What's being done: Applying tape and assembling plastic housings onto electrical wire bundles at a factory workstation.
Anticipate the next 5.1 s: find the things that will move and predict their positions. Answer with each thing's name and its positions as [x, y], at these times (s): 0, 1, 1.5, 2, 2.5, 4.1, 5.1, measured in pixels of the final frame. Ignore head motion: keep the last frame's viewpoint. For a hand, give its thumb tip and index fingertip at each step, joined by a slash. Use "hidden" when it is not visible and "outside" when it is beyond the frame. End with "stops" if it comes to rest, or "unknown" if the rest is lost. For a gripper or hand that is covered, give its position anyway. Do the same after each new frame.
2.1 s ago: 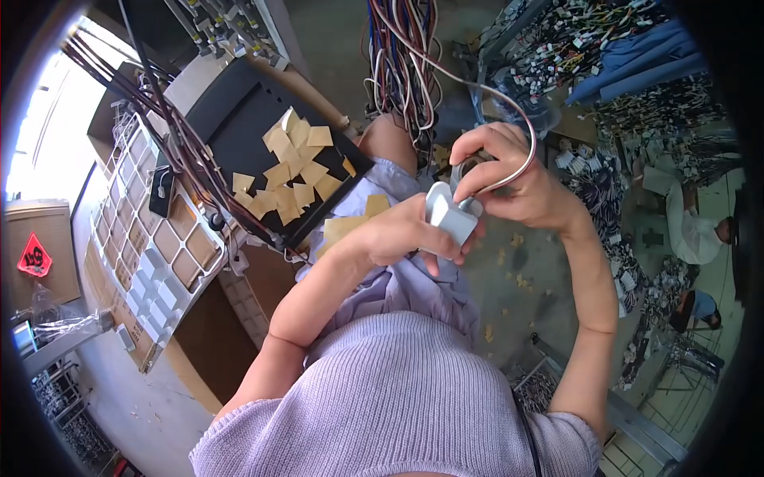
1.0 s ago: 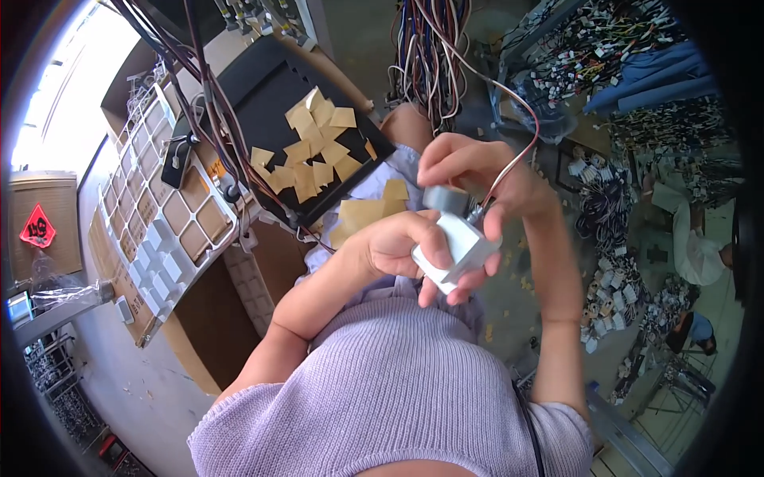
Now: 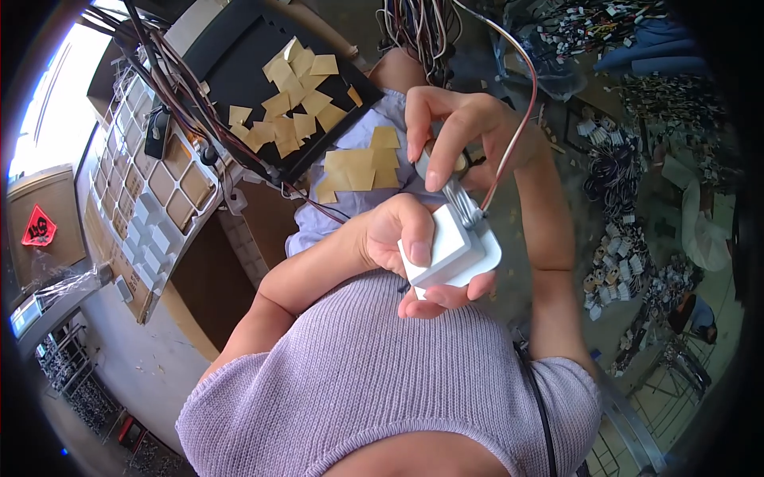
white plastic housing with yellow rim: [450, 248] [423, 154] [432, 208] [416, 158] [413, 185] [399, 222] [237, 308]
gray tape roll: [439, 166] [435, 119] [448, 150] [420, 110] [465, 144] [442, 176] hidden
wire harness with red and white lead: [532, 81] [503, 66] [521, 75] [494, 66] [496, 83] [502, 95] [351, 138]
left hand: [412, 252]/[477, 300] [432, 175]/[434, 141] [407, 225]/[468, 239] [438, 190]/[440, 149] [435, 166]/[451, 165] [402, 154]/[434, 185] [292, 302]/[297, 303]
right hand: [461, 201]/[438, 183] [495, 139]/[464, 127] [469, 185]/[431, 124] [487, 142]/[450, 137] [441, 170]/[447, 143] [447, 202]/[431, 168] [564, 179]/[563, 192]

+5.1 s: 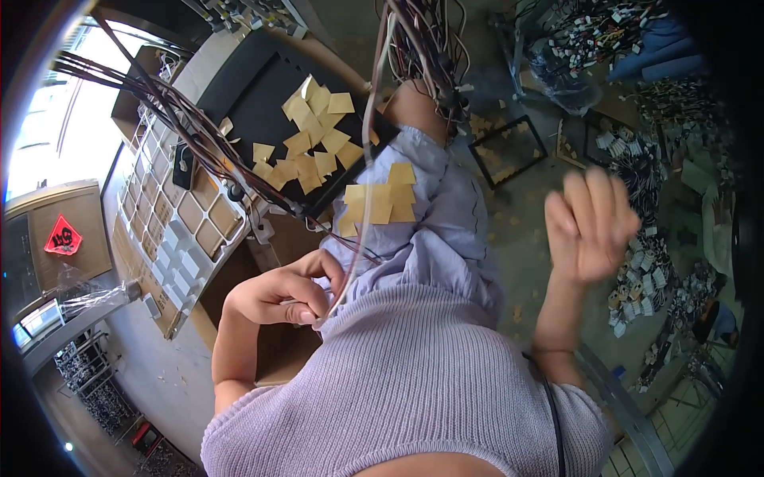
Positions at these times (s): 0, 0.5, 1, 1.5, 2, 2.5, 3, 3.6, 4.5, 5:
white plastic housing with yellow rim: [263, 331] [210, 356] [169, 371] [149, 366] [204, 209] stops
white plastic housing with yellow rim: [178, 235] [178, 235] [178, 235] [178, 235] [178, 235] [178, 235] [178, 235] [196, 243] [226, 255] [303, 212]
wire harness with red and white lead: [368, 179] [259, 125] [111, 207] [266, 139] [229, 170] stops
wire harness with red and white lead: hidden hidden [448, 27] [520, 54] [499, 61] [438, 134] [440, 157] [353, 164] [369, 190] [442, 124]
left hand: [315, 330]/[320, 331] [183, 379]/[186, 369] [141, 381]/[149, 379] [129, 366]/[129, 354] [436, 276]/[445, 228] [346, 236]/[343, 230] [355, 248]/[347, 236] [211, 231]/[196, 251] [250, 259]/[216, 241] [335, 221]/[299, 198]
right hand: [567, 215]/[568, 227] [446, 144]/[450, 142] [442, 121]/[443, 120] [510, 114]/[507, 117] [599, 123]/[577, 150] [466, 204]/[470, 200] [373, 240]/[360, 218] [258, 260]/[255, 258] [257, 235]/[236, 227] [329, 204]/[307, 197]

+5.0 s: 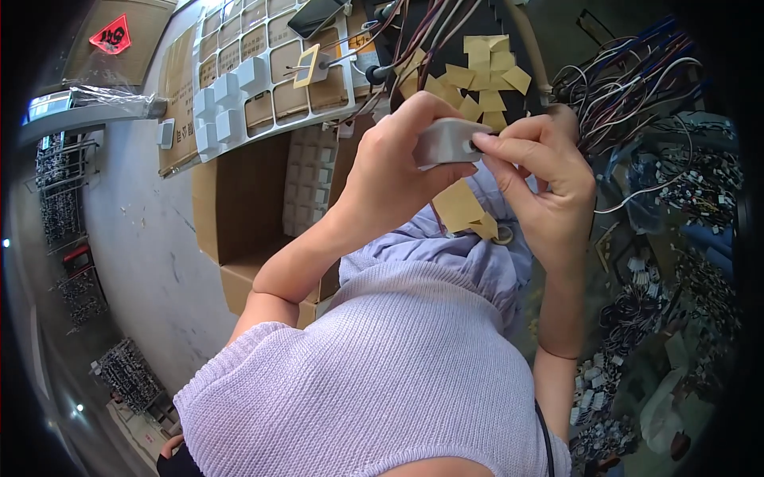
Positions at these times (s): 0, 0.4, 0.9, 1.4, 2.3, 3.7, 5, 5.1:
white plastic housing with yellow rim: [451, 142] [475, 142] [502, 165] [567, 190] hidden hidden [593, 194] [567, 185]
wire harness with red and white lead: [645, 191] [646, 209] [630, 200] [658, 202] [636, 182] [631, 169] [528, 170] [522, 166]
left hand: [475, 174]/[459, 127] [471, 161]/[472, 135] [506, 208]/[512, 180] [502, 208]/[528, 189] [510, 191]/[520, 169] [477, 108]/[560, 193] [508, 169]/[507, 165] [503, 163]/[501, 159]
right hand: [496, 157]/[488, 137] [510, 157]/[515, 146] [541, 185]/[543, 182] [568, 222]/[578, 165] [543, 194]/[546, 196] [539, 207]/[548, 208] [532, 200]/[544, 196] [519, 207]/[533, 204]

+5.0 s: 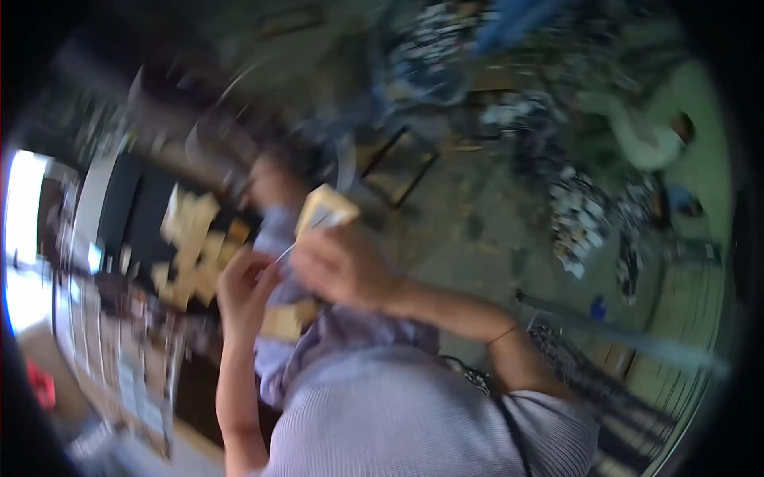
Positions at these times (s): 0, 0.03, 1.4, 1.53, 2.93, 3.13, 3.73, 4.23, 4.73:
white plastic housing with yellow rim: [326, 213] [320, 217] [296, 188] [296, 187] [297, 193] [296, 192] [285, 192] [287, 204] [291, 222]
wire harness with red and white lead: [284, 254] [287, 246] [292, 118] [293, 118] [293, 125] [293, 123] [284, 122] [287, 137] [314, 154]
left hand: [279, 266]/[276, 264] [274, 265]/[271, 264] [258, 230]/[266, 232] [257, 230]/[265, 231] [254, 233]/[258, 235] [253, 232]/[256, 235] [248, 236]/[250, 240] [233, 248]/[234, 255] [271, 269]/[273, 271]
right hand: [307, 273]/[306, 262] [312, 281]/[314, 268] [274, 305]/[275, 292] [274, 304]/[277, 293] [268, 308]/[276, 293] [266, 300]/[278, 292] [269, 314]/[257, 281] [269, 267]/[267, 232] [304, 276]/[292, 245]

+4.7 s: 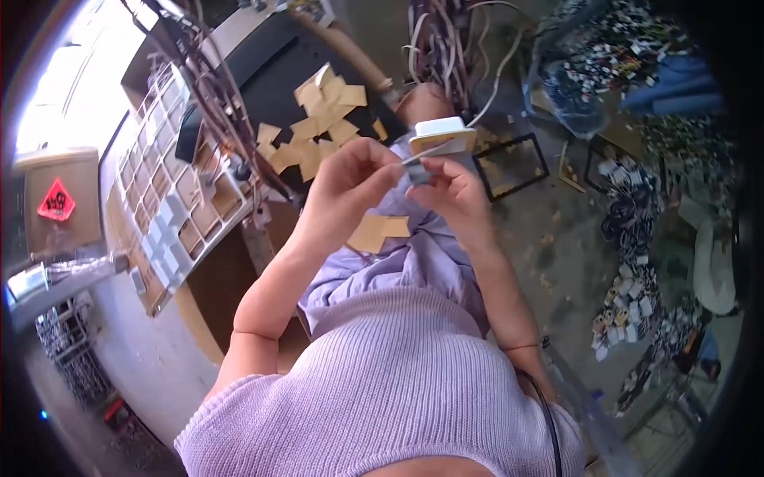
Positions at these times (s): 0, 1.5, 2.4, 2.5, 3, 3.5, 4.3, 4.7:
white plastic housing with yellow rim: [442, 137] [411, 125] [405, 125] [404, 125] [406, 116] [392, 143] [399, 162] [393, 166]
gray tape roll: [417, 173] [420, 234] stops
wire harness with red and white lead: [493, 93] [379, 122] [373, 125] [372, 124] [368, 118] [466, 68] [472, 85] [474, 76]
black foam tape patch: hidden hidden hidden hidden [315, 45] [380, 140] [373, 147] [369, 136]
left hand: [400, 167]/[398, 171] [357, 130]/[354, 132] [351, 135]/[345, 135] [353, 133]/[347, 131] [351, 130]/[349, 133] [368, 146]/[365, 151] [363, 149]/[360, 153] [368, 143]/[353, 147]
right hand: [416, 195]/[416, 163] [302, 35]/[301, 30] [287, 41]/[286, 35] [290, 47]/[288, 38] [328, 34]/[321, 25] [376, 135]/[372, 115] [380, 129]/[392, 111] [378, 154]/[378, 129]

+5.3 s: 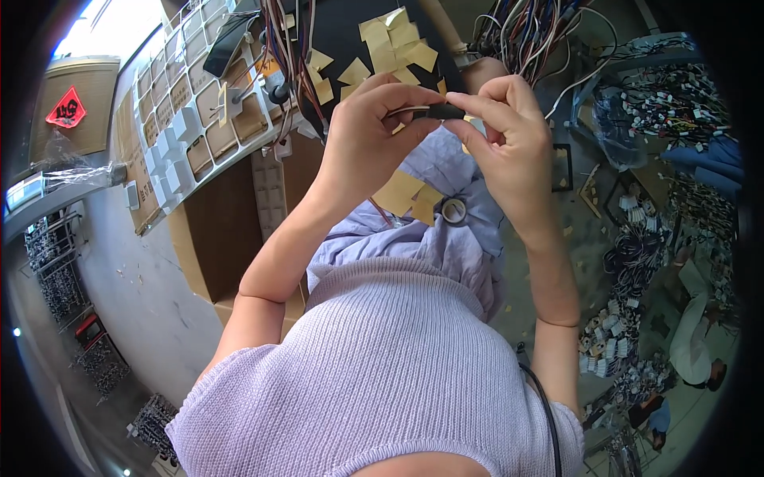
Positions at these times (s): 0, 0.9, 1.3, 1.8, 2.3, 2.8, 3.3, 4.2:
white plastic housing with yellow rim: [442, 163] [418, 207] [412, 246] [422, 301] [400, 256] [488, 173] [556, 103] [566, 137]
wire harness with red and white lead: [573, 86] [572, 123] [506, 196] [537, 203] [560, 182] [604, 97] [617, 66] [605, 92]
left hand: [432, 127]/[437, 104] [439, 226]/[447, 198] [422, 255]/[446, 235] [428, 320]/[444, 295] [398, 269]/[425, 242] [476, 160]/[501, 125] [549, 79]/[561, 84] [575, 117]/[579, 117]
right hand: [453, 128]/[459, 102] [474, 189]/[478, 177] [512, 200]/[513, 188] [461, 285]/[468, 282] [462, 276]/[466, 261] [510, 168]/[523, 173] [563, 169]/[576, 172] [548, 201]/[556, 188]

